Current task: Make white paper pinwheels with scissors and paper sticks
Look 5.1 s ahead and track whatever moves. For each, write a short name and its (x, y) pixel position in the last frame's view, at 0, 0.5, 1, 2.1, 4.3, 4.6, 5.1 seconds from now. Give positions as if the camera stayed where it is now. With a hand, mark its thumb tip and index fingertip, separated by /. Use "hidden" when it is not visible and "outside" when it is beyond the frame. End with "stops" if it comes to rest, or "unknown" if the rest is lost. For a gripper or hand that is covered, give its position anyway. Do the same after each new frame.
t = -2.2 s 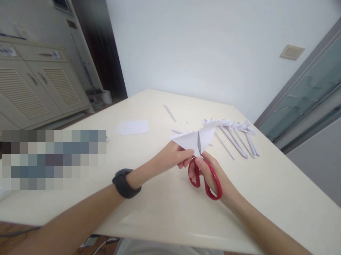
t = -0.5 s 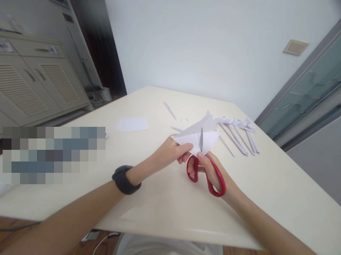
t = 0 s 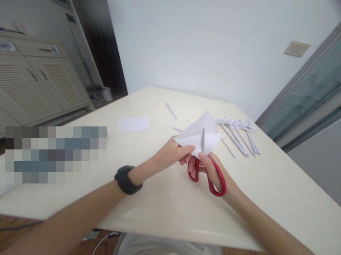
creased white paper square: (198, 135) (198, 135) (198, 134) (198, 134) (201, 139) (205, 150) (200, 156)
red-handled scissors: (205, 165) (205, 166) (204, 165) (204, 165) hidden (212, 173) (212, 173)
left hand: (192, 149)/(189, 160) (193, 149)/(190, 159) (194, 149)/(190, 159) (193, 149)/(190, 160) (199, 150)/(202, 153) (198, 158)/(202, 160) (194, 153)/(197, 151)

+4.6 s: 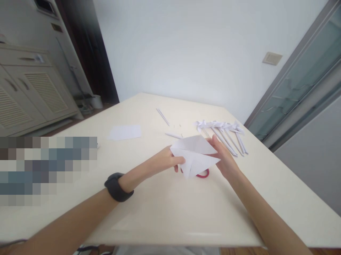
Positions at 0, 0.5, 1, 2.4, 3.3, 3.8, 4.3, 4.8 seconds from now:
creased white paper square: (194, 154) (191, 160) (187, 173) (189, 178) (186, 181) (185, 182) (183, 185) (181, 181)
left hand: (188, 162)/(192, 163) (185, 157)/(188, 155) (187, 154)/(186, 156) (185, 157)/(186, 164) (187, 159)/(188, 164) (187, 162)/(188, 166) (187, 163)/(188, 167) (188, 160)/(188, 164)
right hand: (211, 139)/(201, 146) (201, 146)/(200, 149) (191, 156)/(190, 155) (195, 156)/(189, 157) (193, 156)/(190, 156) (191, 158)/(191, 160) stops

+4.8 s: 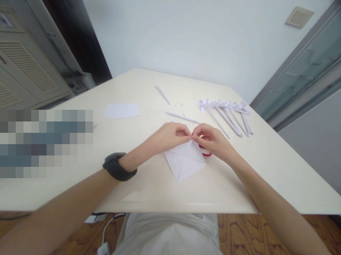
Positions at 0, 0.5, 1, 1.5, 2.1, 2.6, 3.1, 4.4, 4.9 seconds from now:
creased white paper square: (184, 158) (185, 157) (186, 157) (186, 157) (185, 157) (186, 156) (186, 155) (189, 156) (200, 163)

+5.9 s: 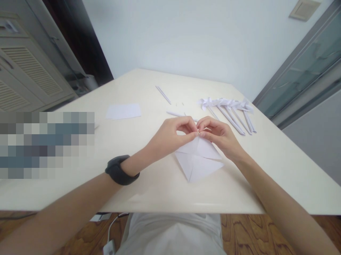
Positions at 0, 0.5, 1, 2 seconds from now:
creased white paper square: (197, 157) (191, 151) (195, 154) (191, 156)

